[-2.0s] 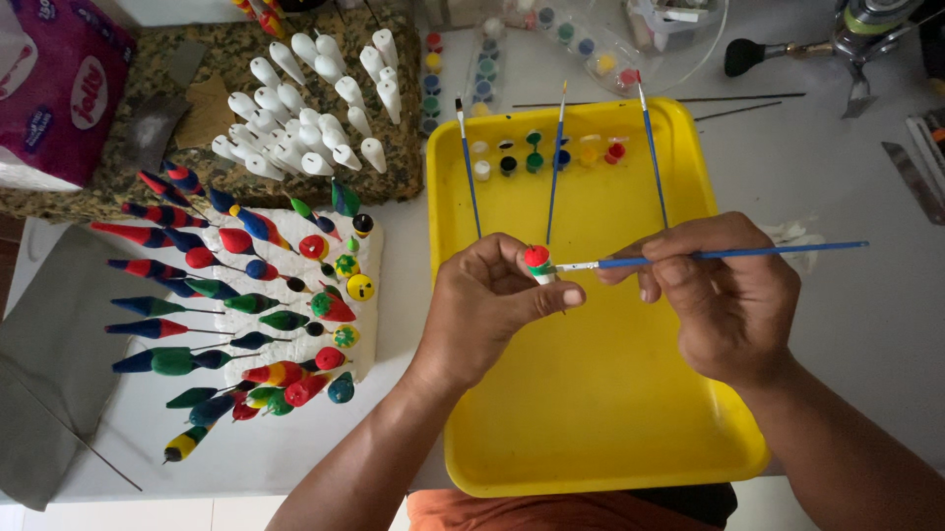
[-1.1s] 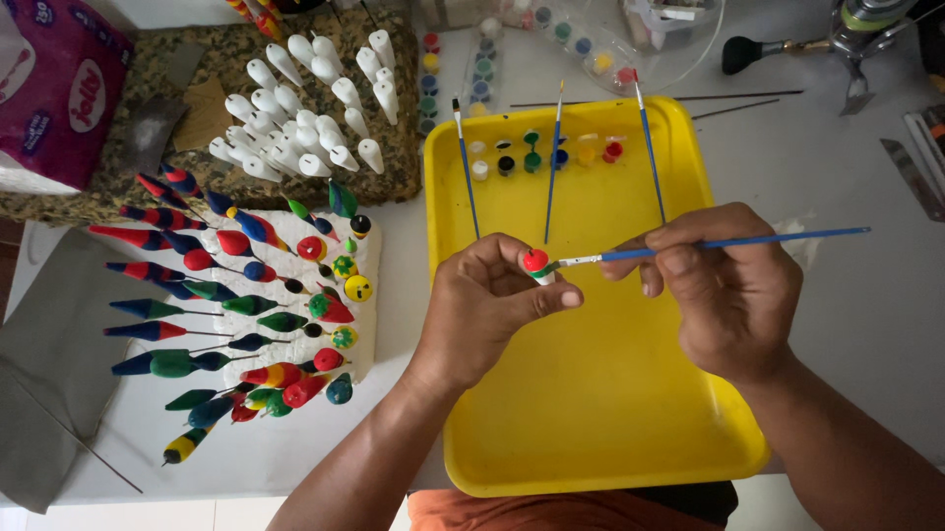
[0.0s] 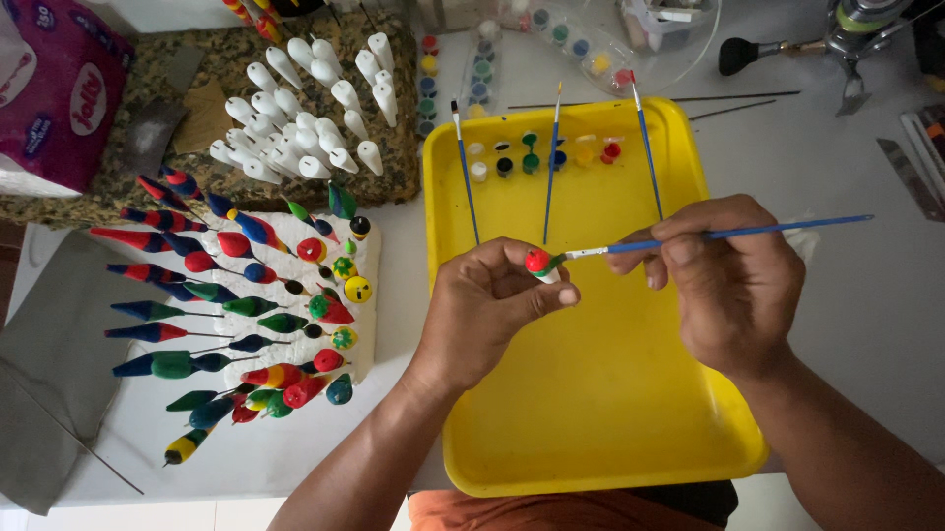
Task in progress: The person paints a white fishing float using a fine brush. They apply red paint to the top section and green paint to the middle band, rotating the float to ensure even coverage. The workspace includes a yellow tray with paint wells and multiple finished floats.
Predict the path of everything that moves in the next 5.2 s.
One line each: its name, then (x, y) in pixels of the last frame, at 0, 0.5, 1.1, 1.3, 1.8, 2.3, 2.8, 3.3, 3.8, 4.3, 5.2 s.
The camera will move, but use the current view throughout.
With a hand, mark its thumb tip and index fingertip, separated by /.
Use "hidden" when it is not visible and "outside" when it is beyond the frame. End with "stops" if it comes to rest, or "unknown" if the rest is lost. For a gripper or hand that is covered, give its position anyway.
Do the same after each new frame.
blue paintbrush with green-stained tip: (709, 236) (713, 249) (707, 244) (710, 253) (695, 265) (697, 257) (703, 246) (700, 228) (719, 244) (719, 271) (759, 273)
left hand: (571, 300)/(549, 274) (570, 296)/(541, 277) (569, 297)/(525, 281) (569, 296)/(529, 280) (570, 294)/(529, 278) (570, 295)/(528, 279) (567, 292)/(537, 277) (564, 287)/(545, 274) (572, 294)/(532, 281) stops
right hand: (672, 246)/(660, 238) (677, 257)/(666, 248) (665, 251)/(656, 241) (677, 260)/(665, 248) (650, 272)/(643, 256) (658, 265)/(650, 252) (673, 252)/(661, 244) (665, 239)/(655, 230) (676, 246)/(679, 244) (667, 263)/(669, 253) (728, 265)/(715, 263)

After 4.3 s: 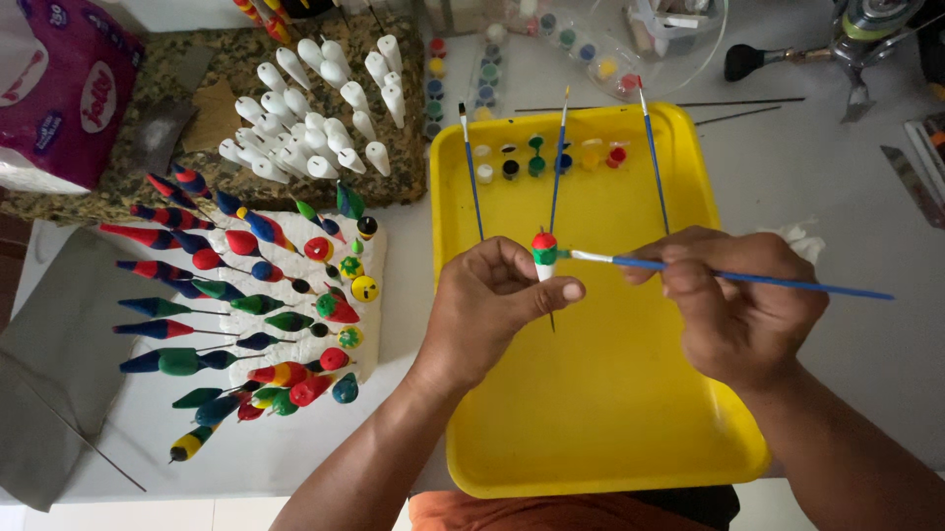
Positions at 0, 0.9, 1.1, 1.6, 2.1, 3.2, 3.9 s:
white fishing float with red top and green band: (545, 255) (554, 254) (562, 250) (605, 299) (578, 291) (591, 327) (591, 323)
blue paintbrush with green-stained tip: (727, 274) (766, 276) (795, 252) (858, 171) (696, 174) (652, 219) (680, 208)
left hand: (576, 290)/(530, 279) (579, 288)/(534, 280) (571, 280)/(550, 274) (591, 310)/(590, 291) (558, 297)/(560, 283) (572, 331)/(570, 322) (574, 331)/(576, 317)
right hand: (674, 265)/(676, 255) (735, 268)/(722, 266) (790, 260)/(728, 239) (802, 171)/(813, 141) (661, 205)/(645, 200) (616, 278)/(613, 265) (635, 262)/(627, 245)

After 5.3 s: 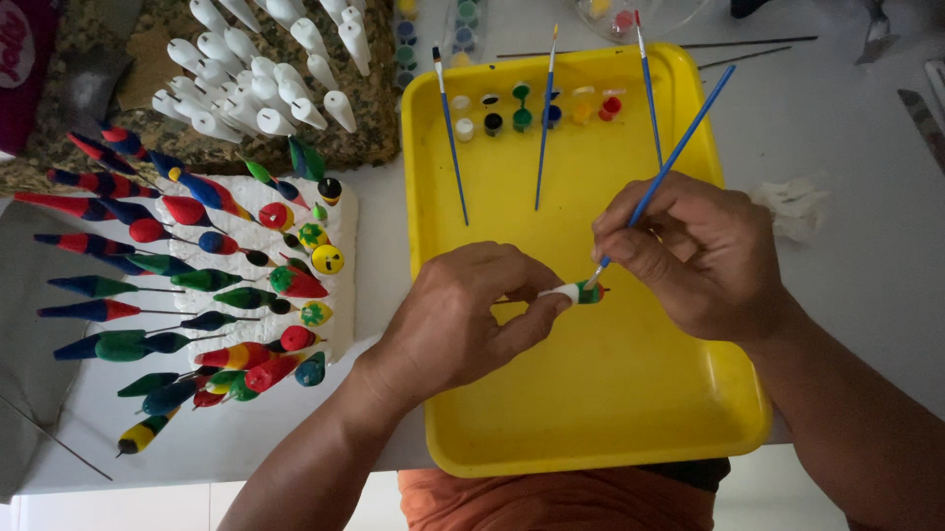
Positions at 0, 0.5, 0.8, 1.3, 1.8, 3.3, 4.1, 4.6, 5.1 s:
blue paintbrush with green-stained tip: (661, 177) (665, 173) (662, 174) (664, 172) (664, 169) (675, 176) (677, 169) (697, 160) (673, 171)
left hand: (565, 301)/(556, 296) (564, 301)/(560, 289) (565, 303)/(562, 285) stops
right hand: (611, 242)/(605, 233) (613, 236)/(609, 227) (614, 237)/(610, 228) (616, 233)/(612, 224) (617, 230)/(614, 221) (619, 239)/(615, 229) (623, 230)/(619, 214) (640, 219)/(636, 202) (620, 233)/(615, 224)

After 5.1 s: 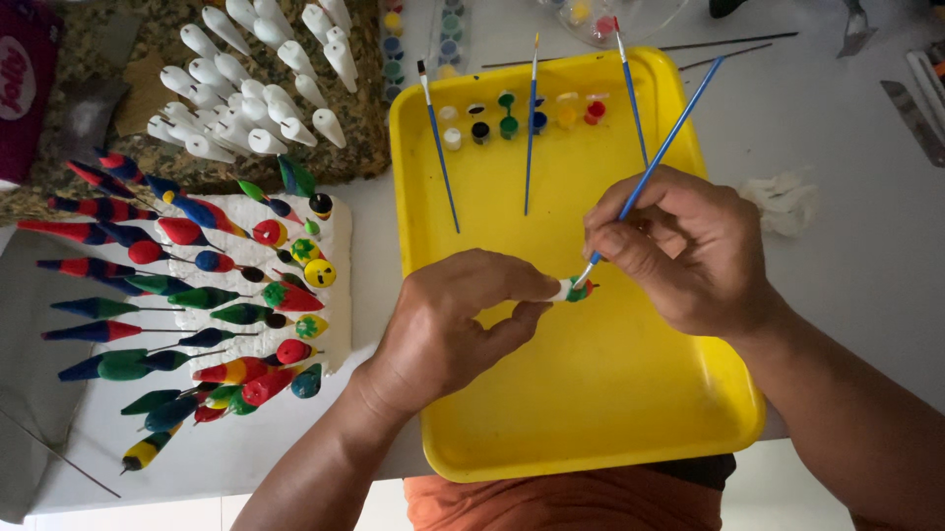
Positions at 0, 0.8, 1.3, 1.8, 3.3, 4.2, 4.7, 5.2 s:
blue paintbrush with green-stained tip: (650, 173) (662, 161) (652, 174) (659, 168) (518, 56) (604, 8) (682, 160) (692, 154)
right hand: (601, 235)/(597, 227) (607, 224)/(605, 208) (603, 240)/(600, 227) (607, 231)/(601, 212) (493, 90)/(506, 84) (577, 31)/(575, 20) (633, 220)/(622, 207) (635, 213)/(628, 200)

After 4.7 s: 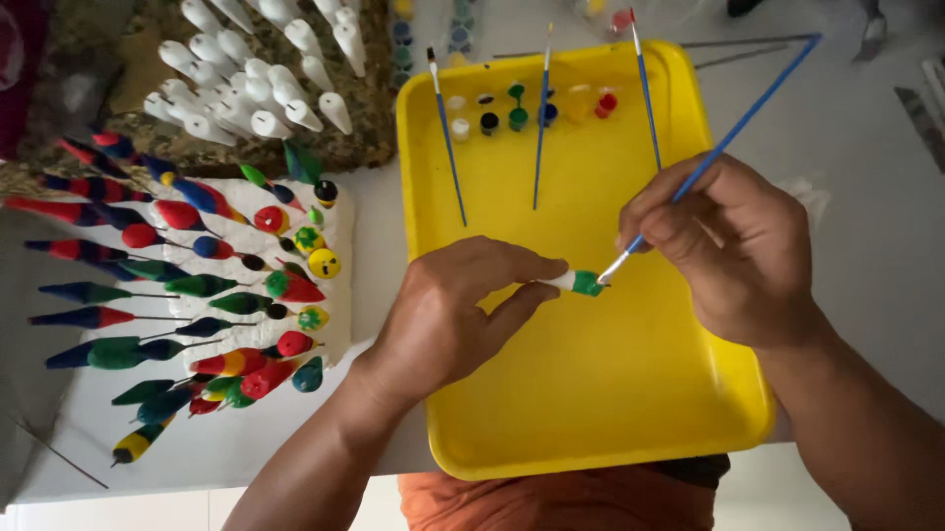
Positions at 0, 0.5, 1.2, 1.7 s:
blue paintbrush with green-stained tip: (709, 161) (719, 155) (709, 166) (723, 178)
right hand: (654, 221)/(643, 207) (657, 214)/(649, 200) (638, 232)/(632, 214) (641, 234)/(638, 220)

